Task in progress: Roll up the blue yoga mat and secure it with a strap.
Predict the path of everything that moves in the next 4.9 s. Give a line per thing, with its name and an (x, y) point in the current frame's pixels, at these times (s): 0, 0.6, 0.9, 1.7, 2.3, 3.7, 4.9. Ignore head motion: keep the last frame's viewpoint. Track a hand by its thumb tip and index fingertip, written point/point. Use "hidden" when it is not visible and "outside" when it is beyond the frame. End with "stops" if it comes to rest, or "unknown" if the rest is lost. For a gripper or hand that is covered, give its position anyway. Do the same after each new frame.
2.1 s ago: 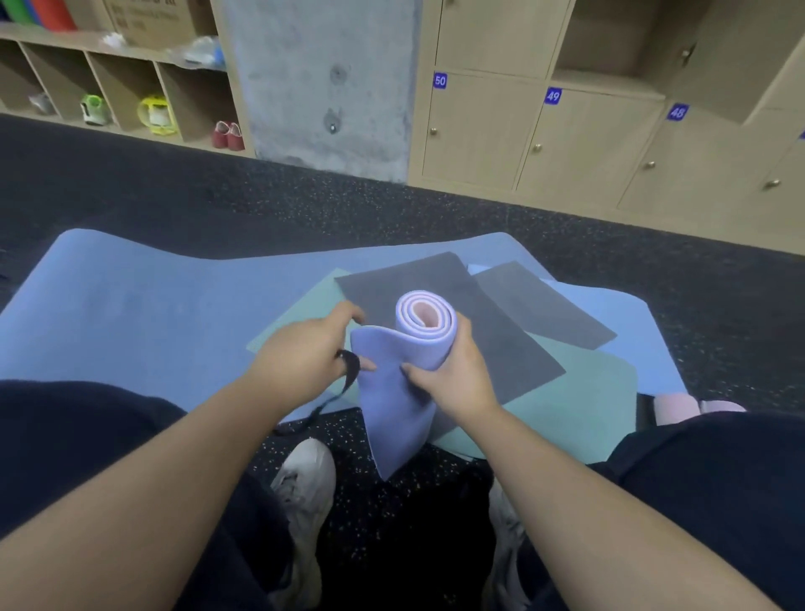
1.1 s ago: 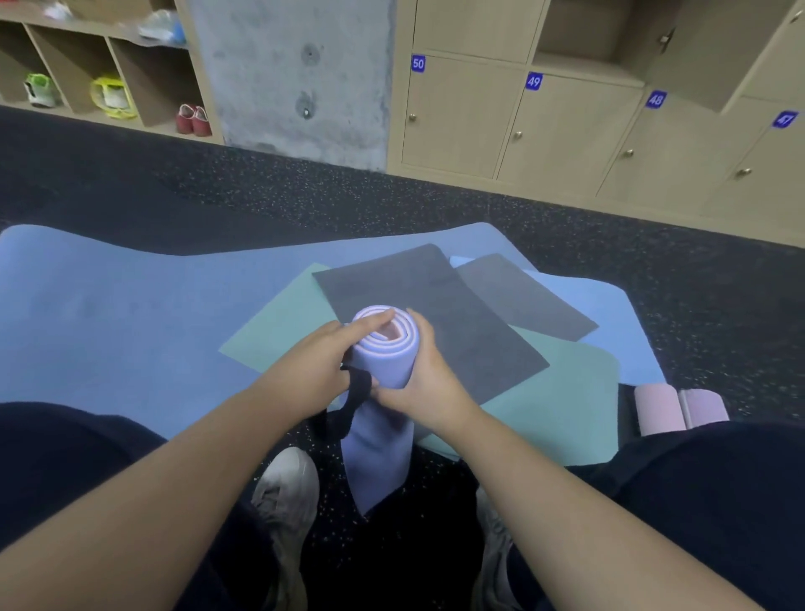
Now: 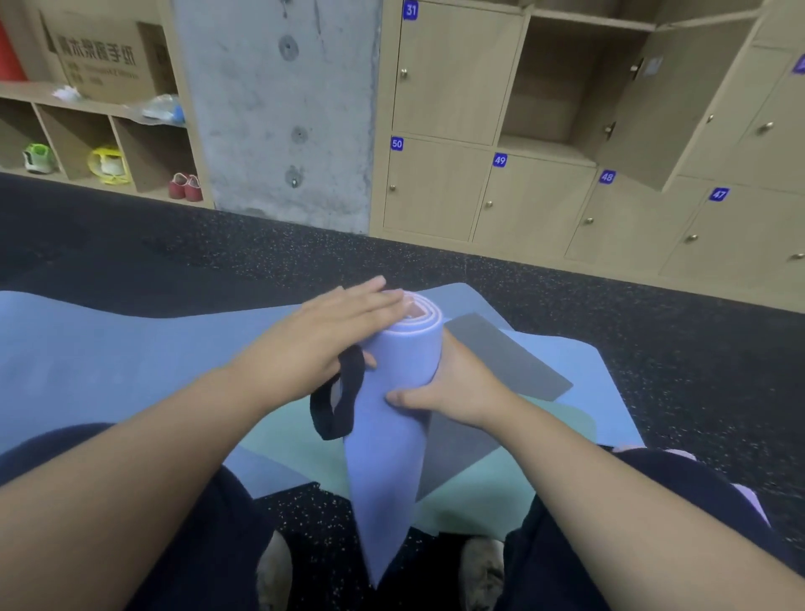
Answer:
blue yoga mat with pink underside: (391, 416) (403, 428) (396, 434) (413, 419) (395, 413) (359, 470) (365, 438)
black elastic strap: (338, 393) (356, 414) (360, 415) (348, 377) (379, 349) (378, 399) (335, 390)
left hand: (373, 354)/(408, 295) (395, 365)/(396, 356) (394, 359)/(397, 357) (349, 337)/(355, 323) (392, 373)/(361, 317) (363, 436)/(381, 366) (348, 378)/(338, 372)
right hand: (389, 396)/(392, 316) (404, 413)/(400, 333) (393, 412)/(400, 337) (400, 390)/(427, 334) (373, 381)/(411, 325) (384, 388)/(389, 403) (352, 430)/(374, 369)

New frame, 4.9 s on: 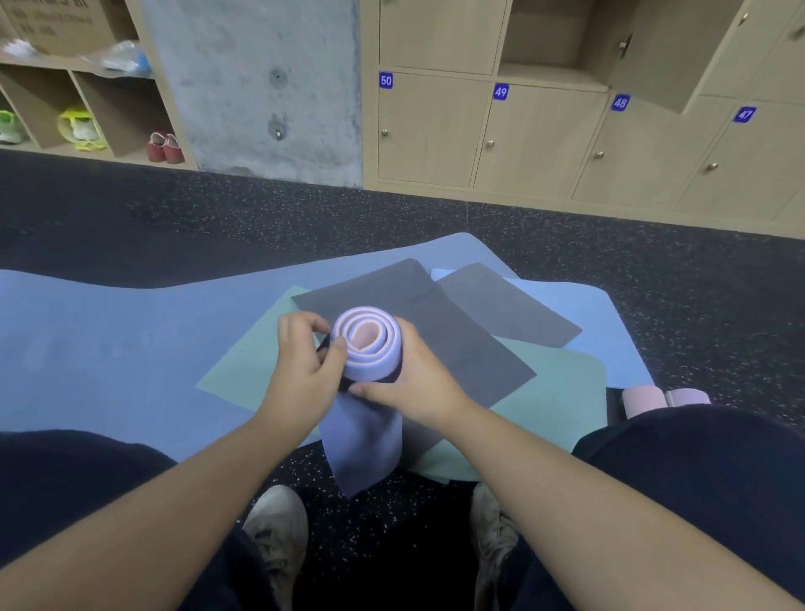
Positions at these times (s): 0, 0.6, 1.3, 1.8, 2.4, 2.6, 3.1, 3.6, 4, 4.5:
blue yoga mat with pink underside: (365, 397) (371, 391) (378, 386) (376, 388) (373, 392) (372, 390) (383, 379) (391, 388) (392, 395) (384, 403)
black elastic strap: (330, 349) (357, 369) (374, 364) (375, 379) (373, 391) (372, 408) (386, 410) (398, 417) (388, 419) (382, 428)
left hand: (342, 337)/(331, 330) (351, 376)/(343, 362) (361, 367)/(357, 368) (361, 372)/(339, 384) (345, 386)/(334, 403) (345, 403)/(344, 414) (359, 393)/(344, 370) (379, 393)/(384, 367) (373, 376)/(381, 346) (374, 381)/(387, 329)
right hand: (351, 390)/(370, 325) (367, 377)/(385, 313) (386, 366)/(391, 363) (391, 373)/(414, 370) (392, 386)/(426, 394) (391, 401)/(425, 409) (394, 421)/(415, 393) (387, 380)/(401, 291) (400, 380)/(402, 337) (397, 380)/(388, 340)

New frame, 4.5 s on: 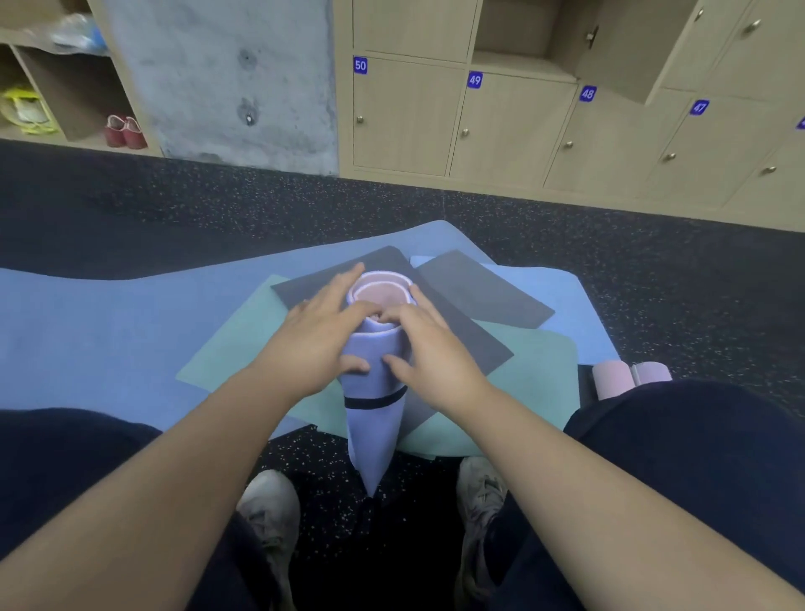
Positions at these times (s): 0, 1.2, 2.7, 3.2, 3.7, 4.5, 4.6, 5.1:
blue yoga mat with pink underside: (376, 378) (416, 340) (604, 237) (713, 310) (706, 331) (712, 351) (721, 351) (705, 369)
black elastic strap: (375, 402) (408, 342) (597, 232) (685, 298) (706, 311) (719, 343) (732, 348) (700, 349)
left hand: (365, 358)/(377, 308) (321, 297)/(278, 257) (465, 291)/(518, 201) (573, 284)/(674, 242) (678, 319)/(675, 299) (700, 344)/(650, 350) (713, 349)/(649, 349) (665, 355)/(661, 362)
right hand: (388, 356)/(379, 318) (406, 366)/(408, 293) (607, 278)/(645, 243) (729, 364)/(758, 303) (694, 375)/(744, 310) (702, 391)/(740, 348) (708, 393)/(746, 351) (698, 400)/(735, 360)

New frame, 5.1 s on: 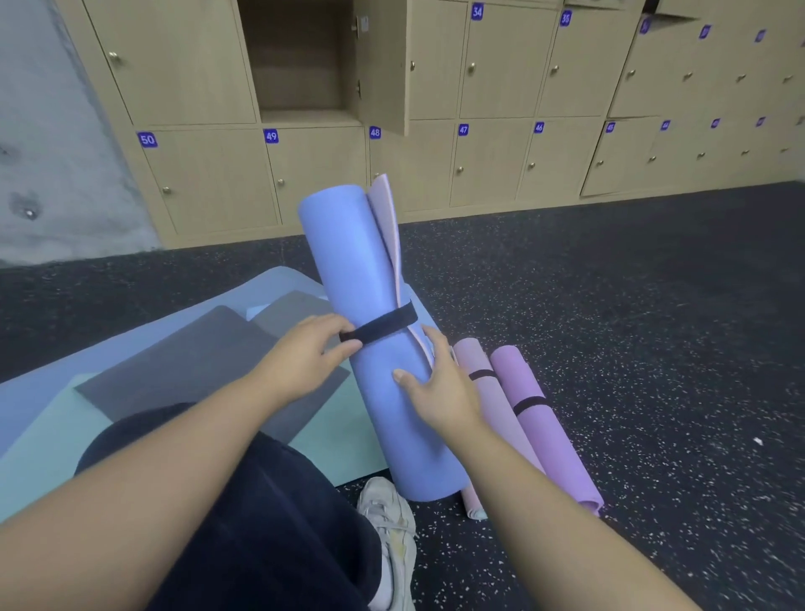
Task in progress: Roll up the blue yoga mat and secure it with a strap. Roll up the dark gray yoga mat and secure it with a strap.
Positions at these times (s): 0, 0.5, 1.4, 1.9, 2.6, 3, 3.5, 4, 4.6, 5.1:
blue yoga mat with pink underside: (384, 340) (402, 345) (508, 386) (574, 385) (579, 398) (579, 403) (569, 400) stops
black elastic strap: (381, 325) (411, 337) (502, 381) (567, 372) (571, 389) (573, 394) (569, 393) (569, 393) (569, 393) hidden
left hand: (356, 339)/(355, 346) (390, 336)/(394, 342) (422, 401)/(428, 382) (448, 429)/(459, 410) (434, 471)/(453, 438) (438, 462)/(452, 436) (449, 428)/(459, 408) (364, 357)/(372, 332) (64, 348)/(80, 319) (123, 385)/(120, 364)
right hand: (399, 365)/(422, 324) (406, 388)/(446, 339) (501, 447)/(533, 399) (563, 422)/(589, 389) (577, 430)/(596, 403) (585, 448)/(582, 424) (549, 429)/(555, 407) (413, 348)/(422, 319) (194, 291)/(196, 262) (224, 388)/(227, 360)

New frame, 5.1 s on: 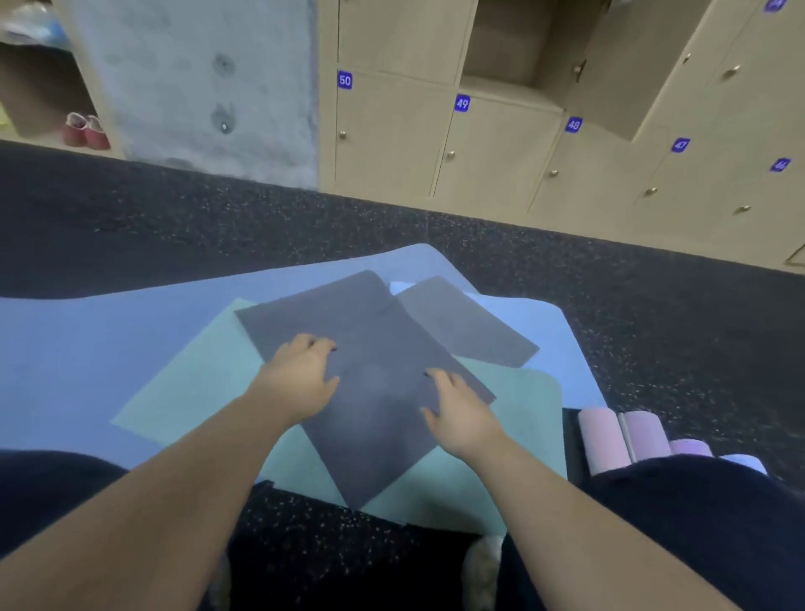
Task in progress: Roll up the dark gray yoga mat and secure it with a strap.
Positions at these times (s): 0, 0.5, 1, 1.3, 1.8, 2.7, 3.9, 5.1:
dark gray yoga mat: (365, 372) (365, 372) (365, 372) (368, 357) (371, 345) (330, 363) (303, 302) (365, 372)
left hand: (337, 370)/(331, 339) (329, 448)/(325, 423) (340, 473)/(333, 441) (339, 461)/(319, 430) (330, 403)/(326, 361) (305, 374)/(316, 319) (326, 389)/(284, 316) (333, 454)/(327, 464)
right hand: (423, 404)/(426, 368) (409, 446)/(411, 414) (402, 472)/(399, 440) (397, 476)/(396, 443) (364, 446)/(371, 405) (331, 402)/(354, 316) (352, 344)/(356, 316) (422, 481)/(418, 461)

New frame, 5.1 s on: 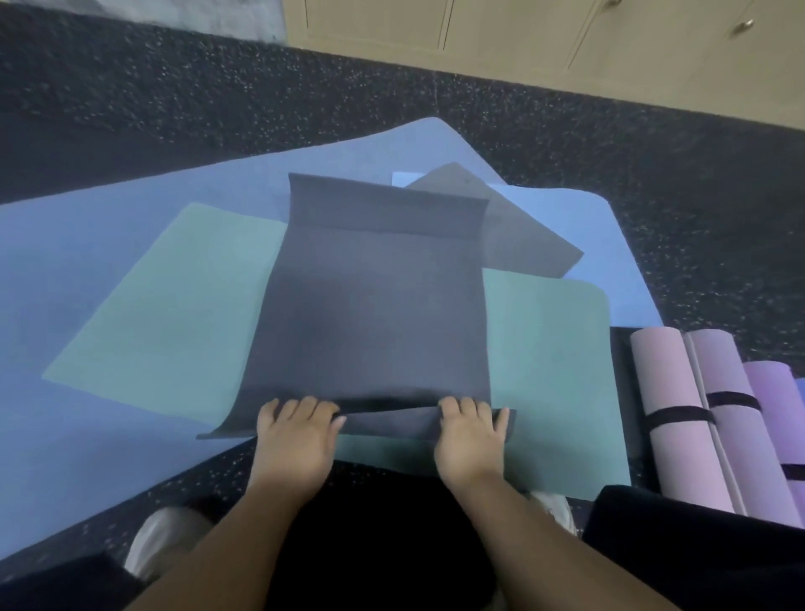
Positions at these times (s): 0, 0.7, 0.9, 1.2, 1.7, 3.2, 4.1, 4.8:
dark gray yoga mat: (371, 315) (375, 314) (374, 315) (374, 315) (372, 317) (371, 307) (373, 291) (373, 278)
left hand: (334, 415)/(329, 422) (331, 429)/(323, 424) (346, 426)/(326, 421) (325, 473)/(325, 433) (328, 449)/(325, 430) (334, 433)/(336, 403) (325, 414)/(345, 366) (350, 367)/(352, 333)
right hand: (450, 435)/(442, 409) (422, 446)/(421, 425) (420, 446)/(424, 423) (408, 465)/(421, 436) (408, 462)/(419, 439) (416, 411)/(407, 409) (379, 403)/(402, 350) (417, 375)/(416, 346)

